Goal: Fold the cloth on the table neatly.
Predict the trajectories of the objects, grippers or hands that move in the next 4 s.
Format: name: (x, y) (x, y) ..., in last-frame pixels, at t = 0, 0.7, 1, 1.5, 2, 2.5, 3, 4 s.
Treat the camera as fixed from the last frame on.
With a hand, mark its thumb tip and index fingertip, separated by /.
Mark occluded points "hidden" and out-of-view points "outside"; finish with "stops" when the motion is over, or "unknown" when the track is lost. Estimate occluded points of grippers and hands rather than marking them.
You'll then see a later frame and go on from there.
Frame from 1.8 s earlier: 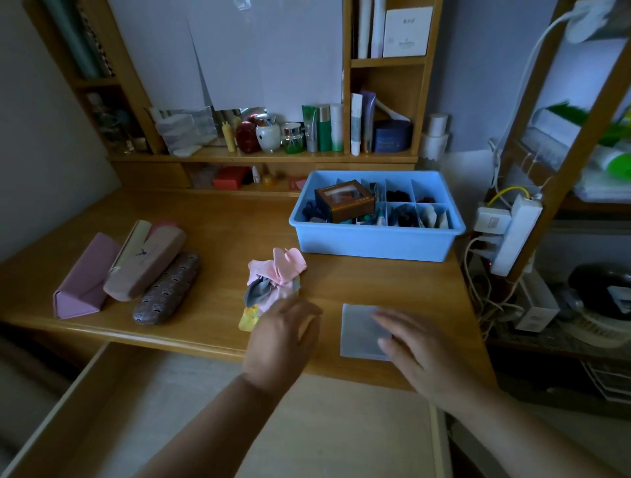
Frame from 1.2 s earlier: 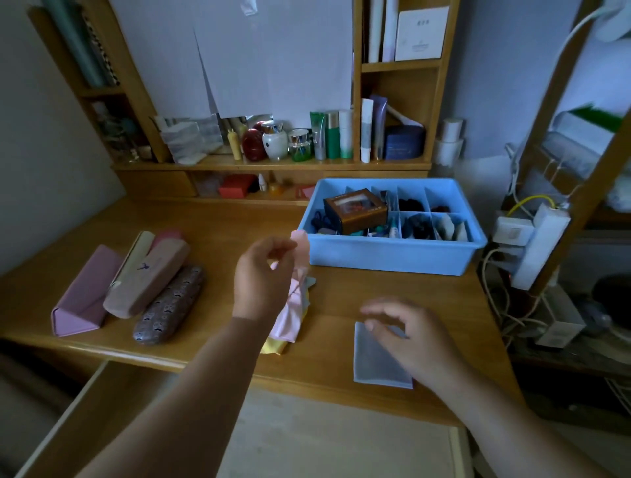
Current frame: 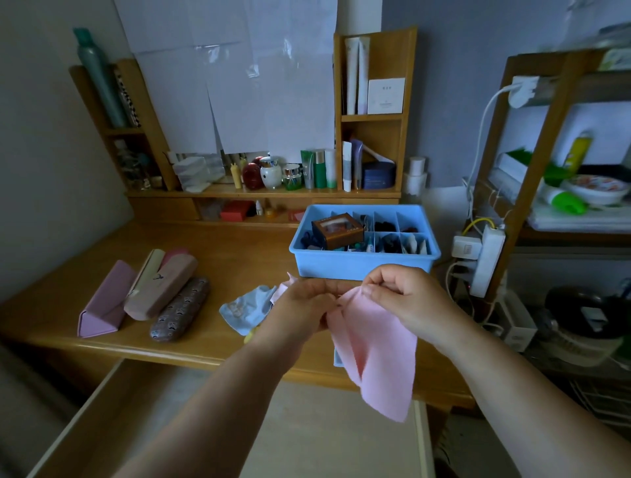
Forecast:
plain pink cloth: (377, 347) (383, 328) (357, 282) (362, 345) (360, 333) (360, 332) (357, 330) (348, 301)
left hand: (332, 304)/(361, 295) (326, 299)/(327, 305) (315, 261)/(318, 265) (329, 358)/(326, 372) (321, 315)/(316, 328) (321, 314)/(318, 303) (327, 350)/(329, 354) (360, 304)/(362, 307)
right hand: (360, 287)/(360, 294) (395, 297)/(403, 299) (400, 259)/(396, 255) (403, 361)/(404, 368) (386, 317)/(387, 324) (392, 316)/(392, 305) (397, 356)/(396, 357) (360, 299)/(355, 311)

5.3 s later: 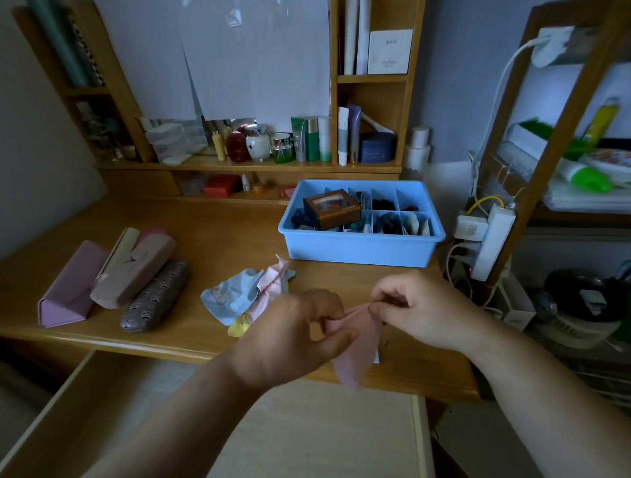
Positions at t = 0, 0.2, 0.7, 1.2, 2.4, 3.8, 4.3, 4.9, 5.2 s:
plain pink cloth: (358, 341) (358, 341) (355, 307) (358, 306) (355, 329) (388, 298) (393, 303) stops
pink cloth with printed text: (270, 286) (270, 286) (270, 286) (270, 286) (270, 286) (270, 286) (253, 288) (253, 256) (259, 279)
folded pale blue cloth: (376, 356) (376, 356) (376, 356) (376, 356) (376, 356) (365, 320) hidden hidden hidden
light blue cloth: (230, 296) (230, 296) (230, 296) (230, 296) (230, 296) (236, 288) (230, 290) (227, 293) (217, 304)
left hand: (353, 327)/(336, 331) (338, 325)/(323, 332) (330, 307)/(330, 306) (340, 333)/(337, 325) (337, 332)/(345, 303) (246, 316)/(242, 286) (239, 307)/(240, 312) (249, 317)/(247, 318) (266, 263)/(248, 231)
right hand: (365, 305)/(369, 317) (367, 312)/(366, 321) (376, 290)/(373, 295) (384, 320)/(384, 325) (373, 332)/(370, 329) (360, 325)/(361, 285) (261, 316)/(271, 297) (280, 230)/(279, 241) (273, 243)/(272, 249)

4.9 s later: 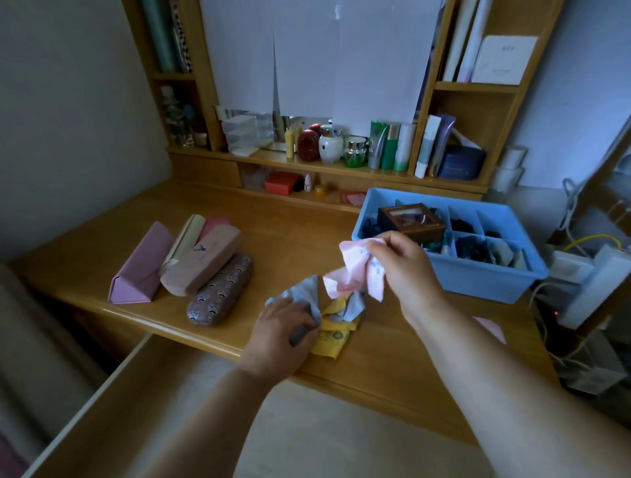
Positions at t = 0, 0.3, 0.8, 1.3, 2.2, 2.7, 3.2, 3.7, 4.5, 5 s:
pink cloth with printed text: (357, 269) (382, 301) (492, 350) (460, 324) (422, 368) (423, 369) (417, 369) (416, 377) (433, 399) (440, 388)
light blue cloth: (298, 300) (301, 314) stops
left hand: (317, 329)/(315, 329) (363, 278)/(347, 239) (400, 279)/(383, 311) (400, 294)/(405, 291) (368, 334)/(361, 351) (385, 352)/(386, 341) (389, 449)/(395, 389) (361, 403)/(374, 390) (372, 357)/(370, 371) (443, 388)/(450, 390)
right hand: (369, 242)/(368, 253) (371, 257)/(372, 264) (490, 292)/(505, 310) (488, 287)/(484, 290) (447, 338)/(450, 351) (433, 373)/(438, 372) (444, 447)/(433, 394) (432, 443)/(427, 394) (453, 375)/(464, 395) (436, 364)/(432, 391)

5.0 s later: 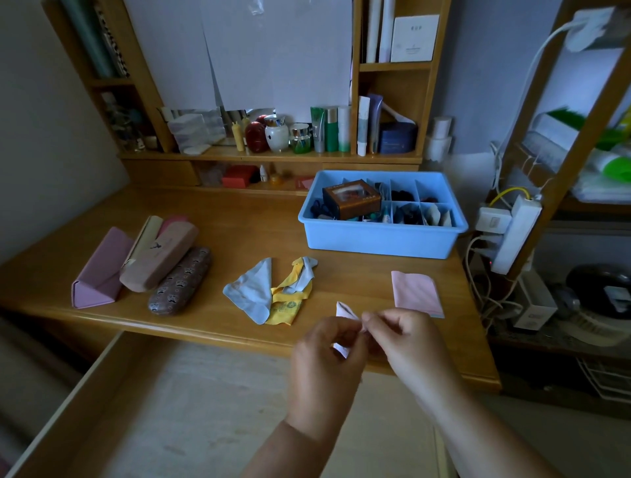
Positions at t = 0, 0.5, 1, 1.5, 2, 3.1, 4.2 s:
pink cloth with printed text: (346, 325) (373, 363) (354, 314) (347, 310) (348, 326) (420, 275) (410, 292)
yellow cloth: (290, 295) (290, 295) (290, 295) (290, 295) (290, 295) (290, 295) (298, 273)
left hand: (365, 331)/(368, 331) (348, 337)/(358, 325) (331, 342)/(338, 335) (327, 375)/(347, 360) (322, 320)/(321, 311) (377, 287)/(387, 261) (307, 290)/(295, 270)
right hand: (359, 312)/(356, 335) (366, 326)/(357, 333) (376, 335)/(369, 340) (332, 343)/(321, 316) (358, 347)/(350, 339) (420, 303)/(415, 293) (339, 320)/(329, 317)

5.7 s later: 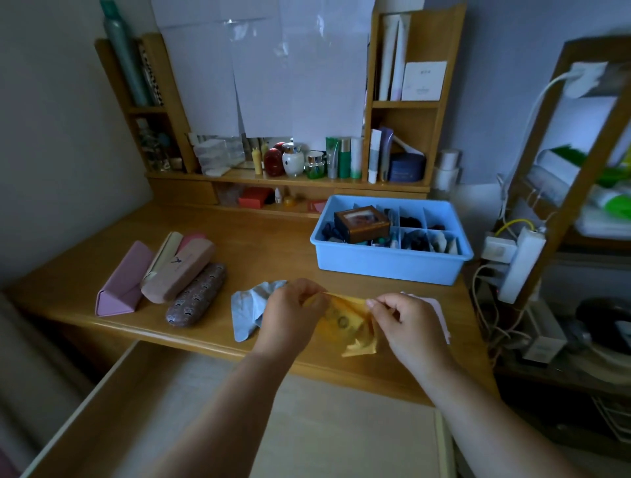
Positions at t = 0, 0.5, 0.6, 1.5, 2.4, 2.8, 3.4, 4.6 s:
yellow cloth: (347, 323) (340, 342) (346, 330) (331, 290) (330, 332) (329, 333) (335, 357) (349, 354)
left hand: (326, 295)/(329, 297) (317, 298)/(315, 300) (310, 290)/(312, 293) (281, 287)/(288, 292) (288, 318)/(284, 328) (307, 370)/(307, 342) (286, 351)/(288, 352) (345, 351)/(348, 341)
right hand: (369, 298)/(368, 309) (378, 303)/(381, 303) (383, 295)/(381, 299) (379, 300)/(375, 294) (368, 308)/(369, 313) (354, 362)/(356, 348) (378, 362)/(379, 371) (351, 344)/(350, 357)

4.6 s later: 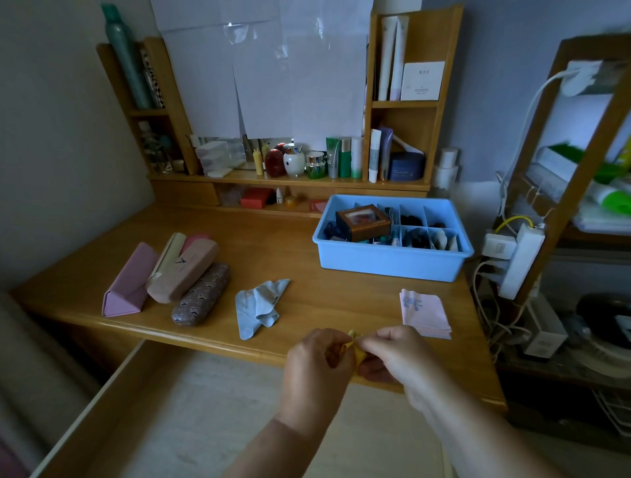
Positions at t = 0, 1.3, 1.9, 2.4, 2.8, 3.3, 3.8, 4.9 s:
yellow cloth: (353, 349) (359, 368) (375, 364) (372, 386) (364, 383) (369, 361) (352, 329) (357, 340)
left hand: (349, 347)/(352, 337) (363, 348)/(350, 351) (357, 361)/(356, 356) (378, 381)/(365, 378) (352, 368)/(355, 339) (351, 351)/(356, 329) (331, 329)/(331, 325) (368, 395)/(371, 358)
right hand: (355, 340)/(354, 352) (367, 345)/(375, 356) (378, 335)/(382, 348) (370, 346)/(377, 361) (374, 352)/(383, 366) (376, 338)/(378, 348) (369, 321)/(364, 322) (368, 393)/(367, 374)

